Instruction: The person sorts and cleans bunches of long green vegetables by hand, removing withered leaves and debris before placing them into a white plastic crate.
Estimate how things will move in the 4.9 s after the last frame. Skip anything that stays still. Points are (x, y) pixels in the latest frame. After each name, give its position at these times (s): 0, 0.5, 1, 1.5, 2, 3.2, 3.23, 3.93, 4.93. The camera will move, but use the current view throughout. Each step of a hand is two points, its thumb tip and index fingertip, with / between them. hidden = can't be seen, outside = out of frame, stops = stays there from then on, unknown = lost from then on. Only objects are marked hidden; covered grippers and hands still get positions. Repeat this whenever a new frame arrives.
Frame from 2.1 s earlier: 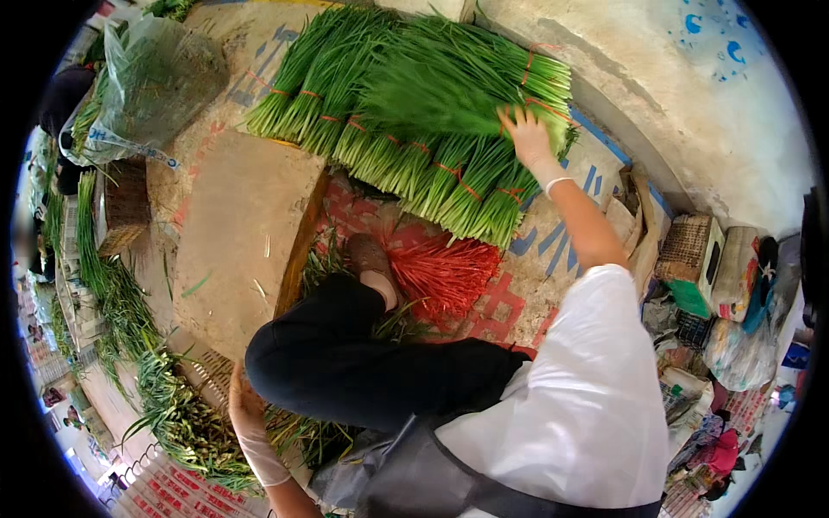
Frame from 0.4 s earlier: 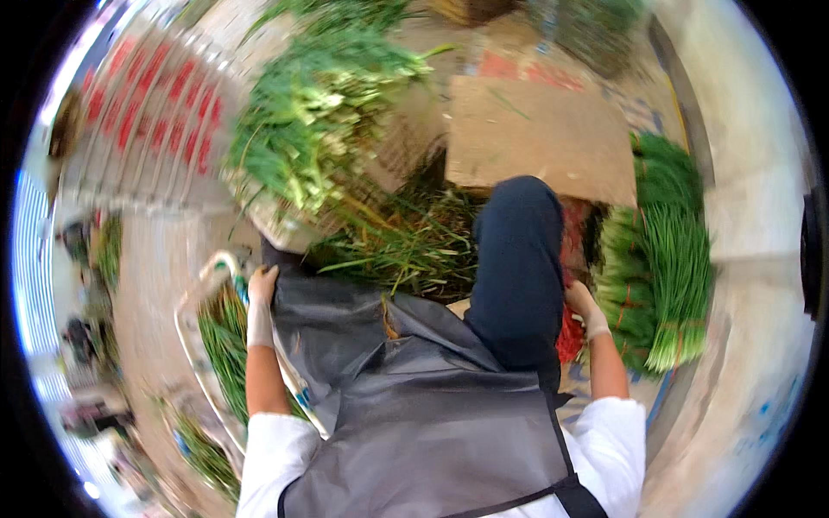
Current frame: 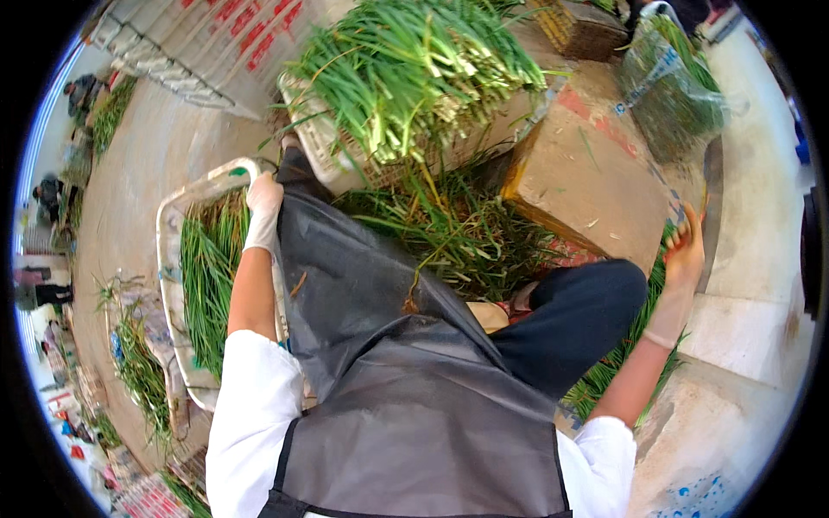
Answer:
red plastic tie string: (676, 211) (558, 133) (556, 158) stops
loose handful of green chives: hidden (355, 123) (388, 129) (372, 127) (332, 142) (276, 198) (251, 193) (345, 158) (308, 179)
left hand: (273, 184)/(271, 181) (381, 147)/(374, 153) (348, 171)/(358, 177) (375, 133)/(375, 142) (348, 136)/(349, 142) (276, 188)/(288, 186) (254, 187)/(266, 184) (363, 163)/(372, 166) (324, 179)/(335, 172)
right hand: (693, 221)/(683, 208) (532, 152)/(538, 150) (398, 150)/(404, 151) (389, 162)/(394, 160) (433, 142)/(426, 153) (398, 240)/(411, 236) (407, 238)/(420, 234) (391, 185)/(393, 179) (368, 209)/(374, 211)

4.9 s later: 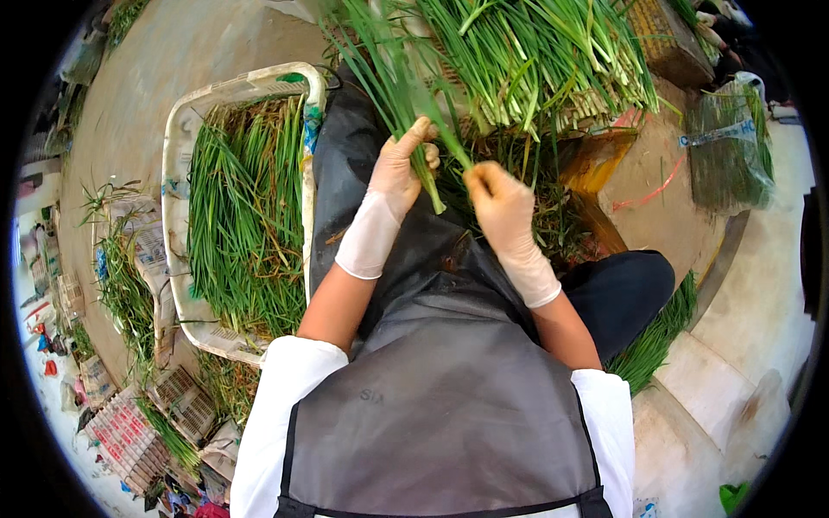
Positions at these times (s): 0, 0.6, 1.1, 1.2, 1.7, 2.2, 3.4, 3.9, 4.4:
loose handful of green chives: (402, 114) (342, 135) (410, 141) (411, 134) (361, 132) (377, 129) (408, 164) (420, 177) (329, 162)
left hand: (424, 121)/(434, 115) (361, 124)/(368, 121) (436, 152)/(437, 153) (433, 143)/(436, 147) (378, 123)/(392, 119) (399, 140)/(411, 135) (431, 172)/(438, 171) (442, 185)/(445, 187) (344, 152)/(365, 161)
right hand: (469, 174)/(474, 177) (462, 157)/(460, 163) (445, 201)/(461, 205) (439, 208)/(454, 211) (513, 93)/(507, 101) (479, 19)/(497, 29) (518, 169)/(509, 176) (450, 219)/(461, 215) (506, 126)/(513, 128)

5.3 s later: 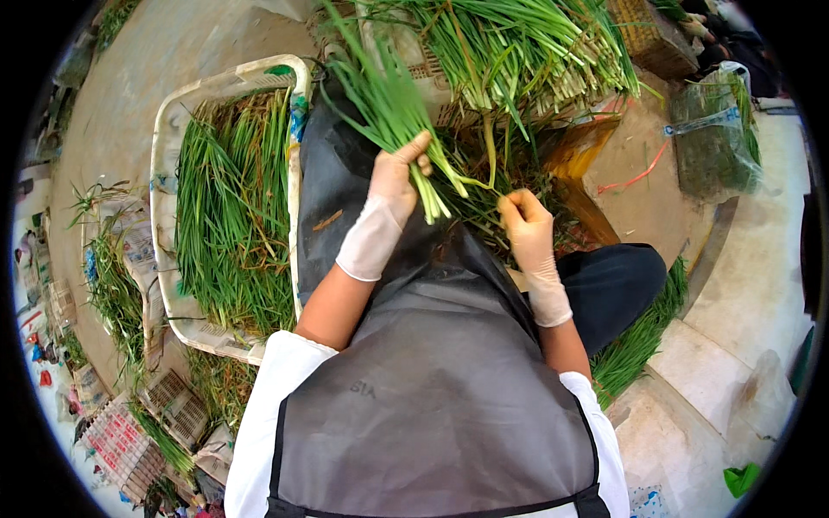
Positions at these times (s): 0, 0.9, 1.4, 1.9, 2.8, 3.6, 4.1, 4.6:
loose handful of green chives: (399, 123) (410, 121) (403, 117) (370, 150) (364, 128) (352, 141) (383, 128) (430, 98)
left hand: (425, 134)/(425, 135) (436, 135)/(429, 132) (429, 132)/(429, 131) (402, 160)/(401, 165) (394, 126)/(397, 128) (367, 149)/(379, 148) (411, 139)/(415, 139) (454, 107)/(455, 107)
right hand: (501, 204)/(501, 210) (474, 199)/(483, 203) (456, 153)/(453, 149) (516, 132)/(517, 134) (490, 200)/(508, 174) (528, 135)/(539, 139) (563, 62)/(572, 56) (487, 158)/(506, 170)

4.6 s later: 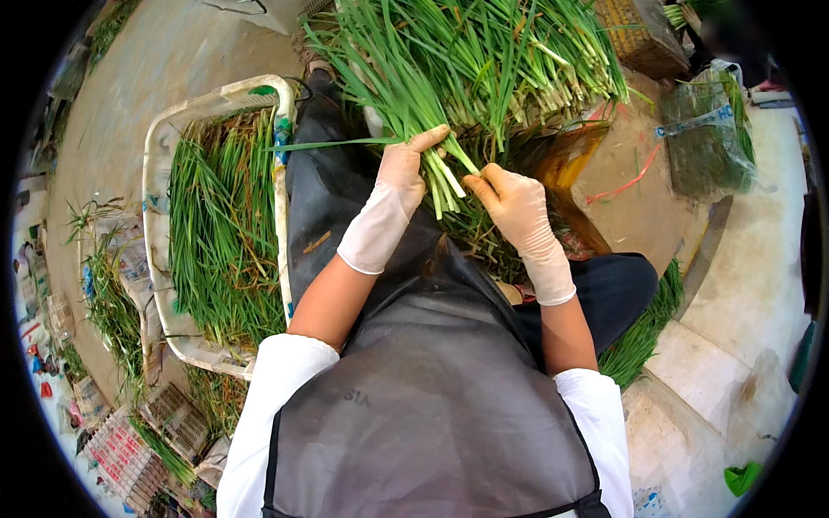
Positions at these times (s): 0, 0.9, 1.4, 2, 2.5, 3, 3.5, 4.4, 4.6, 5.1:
loose handful of green chives: (412, 117) (393, 142) (360, 164) (316, 131) (377, 147) (381, 156) (351, 150) (339, 154) (353, 152) (341, 161)
left hand: (437, 124)/(438, 124) (419, 147)/(420, 143) (397, 189)/(390, 193) (349, 153)/(361, 127) (424, 168)/(420, 158) (416, 167)/(409, 160) (382, 176)/(388, 160) (383, 159)/(372, 151) (394, 171)/(381, 159) (381, 182)/(369, 167)
right hand: (469, 177)/(490, 187) (457, 147)/(456, 148) (532, 115)/(528, 112) (507, 143)/(515, 145) (475, 188)/(478, 179) (482, 182)/(473, 182) (414, 205)/(417, 176) (416, 180)/(422, 164) (427, 181)/(423, 178) (458, 212)/(470, 177)

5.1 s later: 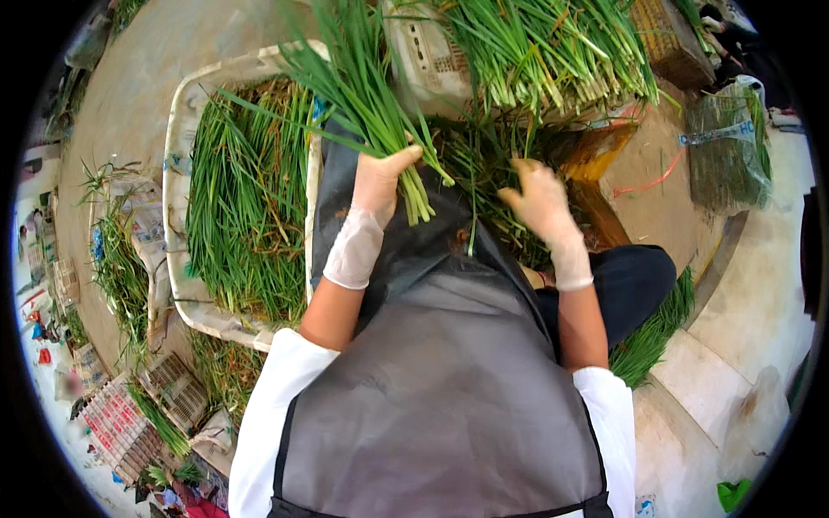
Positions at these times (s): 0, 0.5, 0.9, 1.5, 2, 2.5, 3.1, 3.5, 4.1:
loose handful of green chives: (380, 127) (365, 118) (373, 122) (435, 113) (385, 119) (427, 139) (340, 92) (391, 120) (364, 101)
left hand: (419, 151)/(408, 135) (394, 125)/(393, 117) (395, 129)/(402, 117) (466, 131)/(465, 129) (422, 128)/(422, 128) (451, 168)/(449, 159) (384, 111)/(393, 105) (425, 134)/(428, 130) (393, 118)/(405, 102)
right hand: (492, 188)/(505, 156) (468, 208)/(476, 211) (536, 78)/(552, 81) (481, 169)/(481, 174) (491, 185)/(502, 160) (472, 183)/(468, 193) (552, 92)/(556, 85) (571, 68)/(574, 71) (601, 37)/(599, 38)

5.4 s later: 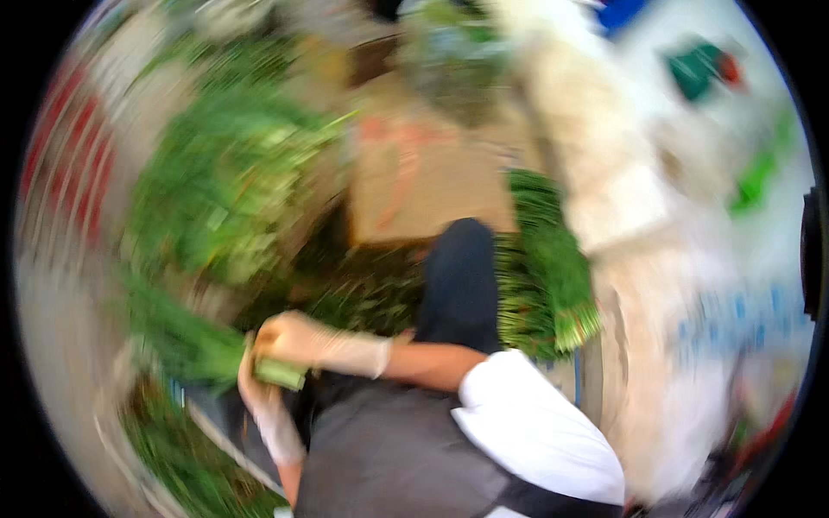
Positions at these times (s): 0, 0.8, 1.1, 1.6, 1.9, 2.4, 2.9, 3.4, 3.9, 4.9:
loose handful of green chives: (214, 350) (204, 374) (155, 417) (197, 364) (188, 384) (193, 353) (195, 353) (198, 353) (208, 360) (203, 375)
left hand: (249, 351)/(253, 332) (241, 370)/(240, 358) (176, 402)/(166, 384) (229, 359)/(225, 350) (218, 376)/(213, 367) (205, 356)/(211, 344) (174, 390)/(181, 372) (233, 354)/(226, 336) (249, 358)/(241, 341) (225, 374)/(228, 354)
right hand: (261, 351)/(265, 345) (276, 349)/(277, 355) (275, 285)/(270, 269) (240, 270)/(244, 246) (230, 262)/(234, 254) (257, 367)/(268, 358) (243, 297)/(247, 297) (258, 296)/(255, 291) (263, 353)/(263, 349) (269, 287)/(264, 278)

